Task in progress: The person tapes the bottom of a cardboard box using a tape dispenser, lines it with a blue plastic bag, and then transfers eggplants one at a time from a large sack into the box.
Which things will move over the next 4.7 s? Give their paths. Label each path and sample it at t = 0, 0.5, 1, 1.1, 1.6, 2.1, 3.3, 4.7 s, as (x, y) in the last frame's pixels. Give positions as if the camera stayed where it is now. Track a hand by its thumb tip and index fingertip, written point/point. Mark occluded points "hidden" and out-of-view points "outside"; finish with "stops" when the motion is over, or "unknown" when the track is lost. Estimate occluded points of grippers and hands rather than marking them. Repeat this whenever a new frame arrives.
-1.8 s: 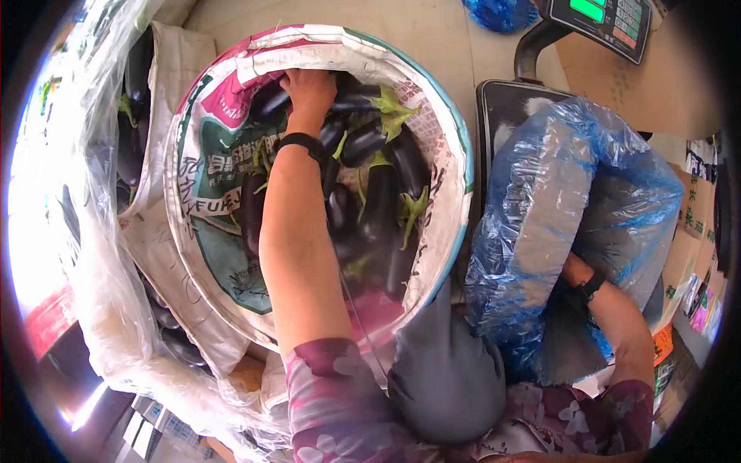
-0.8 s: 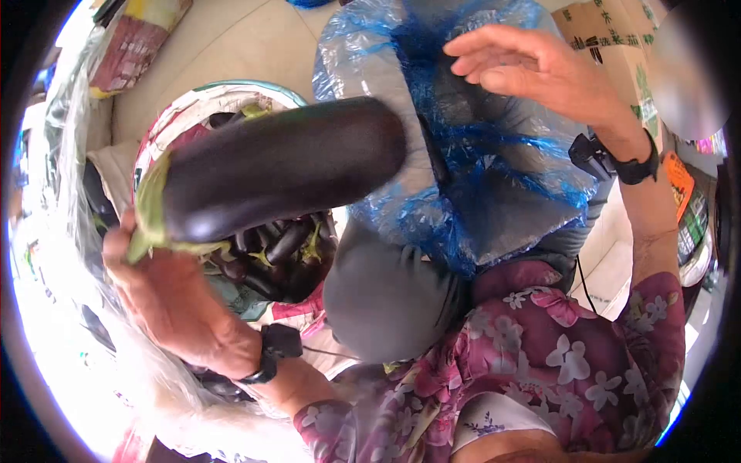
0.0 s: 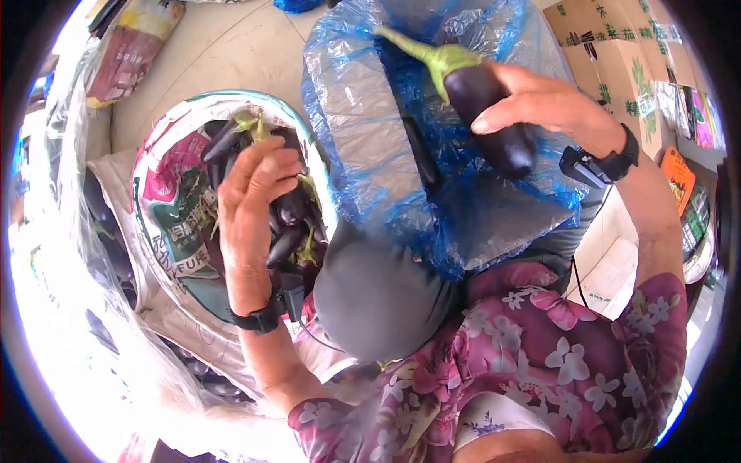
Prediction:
cardboard box lined with blue plastic: (440, 133) (440, 133) (440, 133) (440, 133) (441, 128) (453, 128) (461, 124) (443, 136)
purple eggplant: (486, 113) (495, 120) (452, 106) (455, 109) (451, 134) hidden hidden (437, 115)
purple eggplant: (283, 182) (283, 182) (283, 182) (283, 182) (283, 182) hidden (282, 188) (489, 93)
left hand: (267, 156)/(278, 140) (287, 194)/(295, 183) (296, 197)/(303, 186) (295, 198)/(301, 187) (297, 190)/(306, 182) (285, 176)/(304, 158) (296, 197)/(273, 181) (366, 222)/(355, 133)
right hand: (482, 129)/(453, 89) (505, 153)/(467, 99) (458, 117)/(438, 121) (454, 125)/(443, 125) (456, 152)/(439, 147) (460, 141)/(447, 131) (439, 171)/(430, 160) (476, 29)/(442, 62)

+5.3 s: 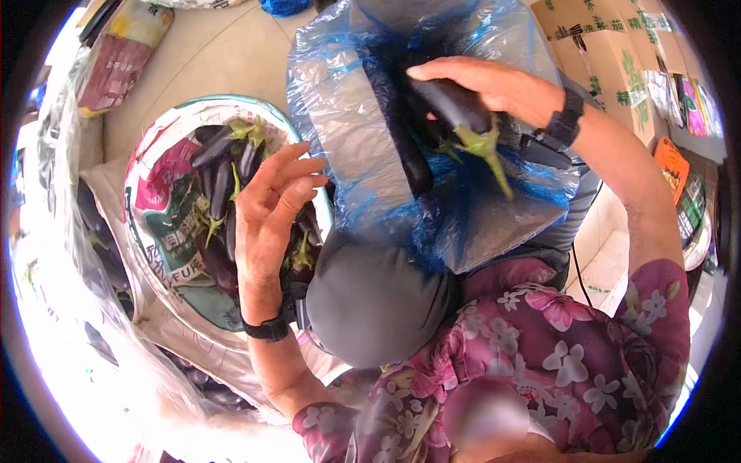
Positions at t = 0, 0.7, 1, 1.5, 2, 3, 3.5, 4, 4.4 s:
cardboard box lined with blue plastic: (434, 133) (434, 133) (427, 151) (429, 130) (433, 137) (439, 131) stops
purple eggplant: (452, 104) (401, 118) hidden hidden hidden hidden hidden hidden hidden
purple eggplant: (279, 152) (279, 152) (279, 152) (279, 152) (287, 191) (421, 116) (445, 132) stops
left hand: (311, 179)/(308, 147) (310, 186)/(305, 163) (247, 241)/(248, 229) (275, 240)/(267, 233) (284, 201)/(271, 191) (429, 89)/(429, 92) (452, 154)/(449, 135) (414, 159)/(426, 146) (418, 148)/(421, 137)
right hand: (409, 74)/(414, 87) (372, 91)/(384, 82) (399, 128)/(401, 124) (409, 125)/(406, 129) (411, 104)/(409, 118) (447, 54)/(414, 86) (435, 109)/(421, 104) (417, 103)/(430, 90) (425, 107)/(438, 85)

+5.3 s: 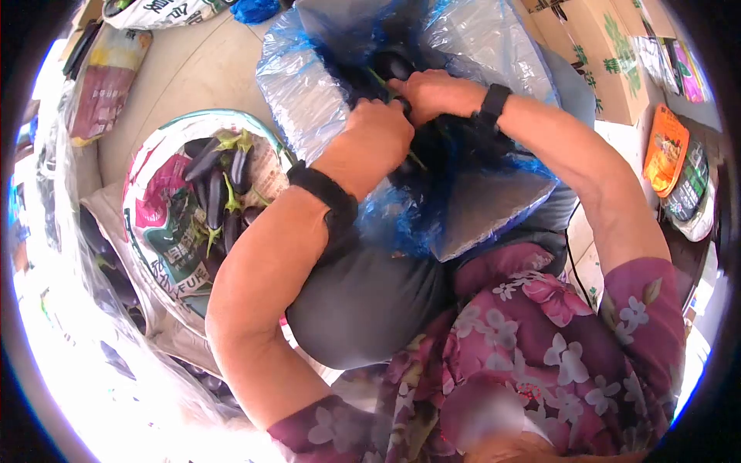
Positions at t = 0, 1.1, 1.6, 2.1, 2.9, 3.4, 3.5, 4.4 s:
purple eggplant: hidden hidden (287, 250) (280, 244) (189, 213) (402, 93) (396, 83) (385, 86)
left hand: (390, 142)/(387, 136) (393, 129)/(399, 116) (244, 257)/(235, 242) (303, 229)/(289, 216) (192, 254)/(128, 257) (259, 188)/(242, 142) (209, 202)/(198, 179) (283, 196)/(265, 199)
right hand: (409, 118)/(393, 85) (422, 126)/(414, 115) (416, 137)/(421, 118) (417, 143)/(408, 130) (396, 65)/(388, 89) (392, 76)/(384, 89) (385, 69)/(387, 82) (397, 59)/(404, 50)

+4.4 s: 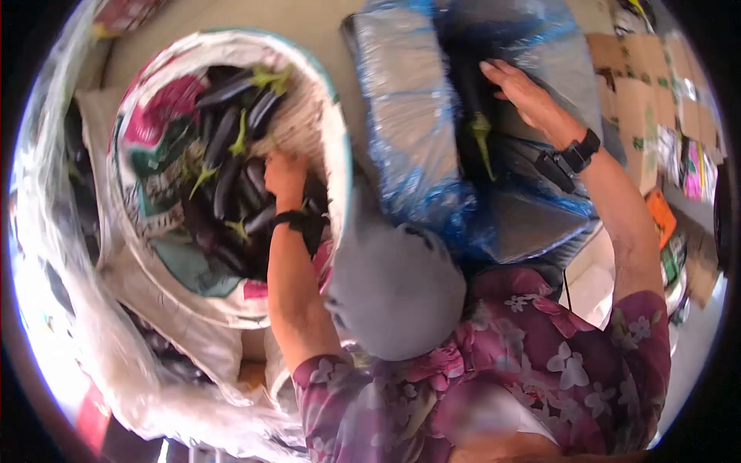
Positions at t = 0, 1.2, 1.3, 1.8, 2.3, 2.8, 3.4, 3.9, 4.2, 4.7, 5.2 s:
purple eggplant: (310, 194) (560, 150) (560, 147) (524, 146) (509, 137) (516, 136) stops
purple eggplant: (263, 111) (263, 111) (263, 111) (263, 111) (263, 111) (263, 111) (262, 112) (364, 106) (533, 141) (481, 164) (483, 153)
left hand: (300, 155)/(279, 153) (451, 27)/(438, 26) (426, 56)/(419, 52) (370, 109)/(373, 98) (352, 131)/(357, 122) (221, 188)/(218, 183) (286, 115)/(271, 94) (369, 87)/(333, 64) (472, 63)/(463, 85) (243, 196)/(246, 189) (225, 159)/(205, 156)
right hand: (490, 70)/(487, 64) (549, 130)/(510, 82) (555, 119)/(524, 89) (504, 125)/(520, 79) (508, 139)/(506, 123) (505, 142)/(502, 110) (517, 134)/(515, 106) (513, 157)/(515, 52) (525, 153)/(519, 96) (459, 168)/(480, 153) (459, 134)/(459, 113)

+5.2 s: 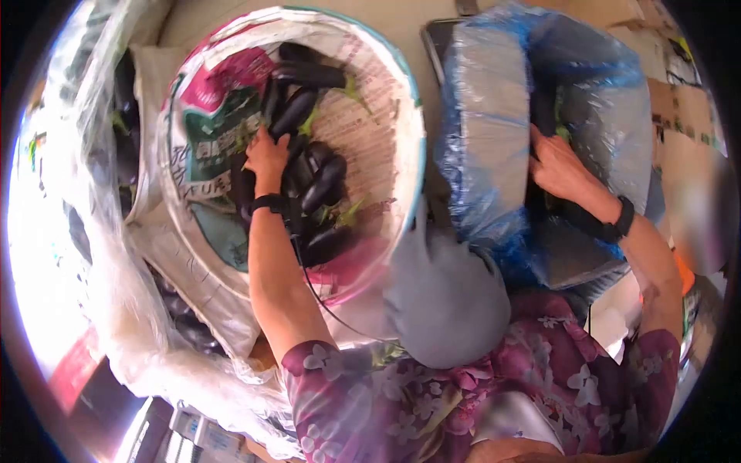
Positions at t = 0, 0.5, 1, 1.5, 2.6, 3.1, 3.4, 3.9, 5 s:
purple eggplant: (292, 113) (293, 122) (597, 95) (581, 129) (570, 111) (580, 120) stops
purple eggplant: (309, 75) (309, 75) (309, 75) (309, 75) (298, 93) outside (619, 135) (535, 109) (550, 113)
purple eggplant: (288, 161) (288, 161) (288, 161) (288, 161) (288, 161) (288, 161) (288, 161) (288, 161) (302, 153)
left hand: (285, 138)/(264, 131) (279, 157)/(292, 160) (593, 129)/(536, 128) (547, 147)/(533, 119) (333, 84)/(331, 95) (443, 32)/(429, 30) (575, 139)/(551, 90) (409, 141)/(409, 130) (301, 161)/(299, 160)
right hand: (525, 153)/(527, 133) (598, 125)/(589, 111) (649, 141)/(629, 106) (581, 127)/(590, 105) (569, 116)/(567, 77) (621, 95)/(598, 66) (632, 135)/(600, 98) (524, 88)/(544, 86) (594, 97)/(584, 83)

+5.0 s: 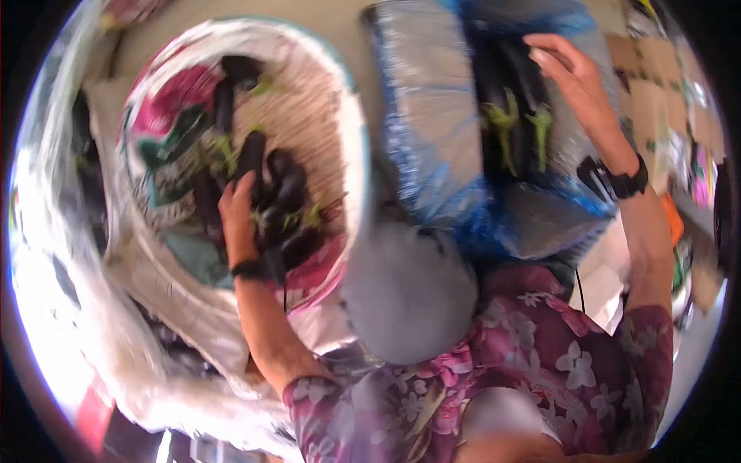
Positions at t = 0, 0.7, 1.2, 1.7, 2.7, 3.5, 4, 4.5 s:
purple eggplant: (249, 164) (552, 142) (520, 146) (514, 149) (533, 142) (537, 142) (531, 142) (529, 134)
purple eggplant: (285, 194) (285, 194) (285, 194) (285, 194) (285, 157) (506, 154) (494, 154) (494, 154)
left hand: (248, 173)/(248, 171) (456, 110)/(442, 84) (329, 150)/(330, 134) (245, 208)/(236, 200) (299, 171)/(278, 167) (496, 147)/(528, 146) (432, 79)/(434, 61) (234, 106)/(223, 108)
right hand: (539, 56)/(528, 43) (561, 105)/(553, 76) (515, 115)/(528, 76) (510, 114)/(511, 72) (530, 115)/(534, 71) (524, 117)/(530, 81) (525, 119)/(526, 76) (522, 117)/(519, 67)

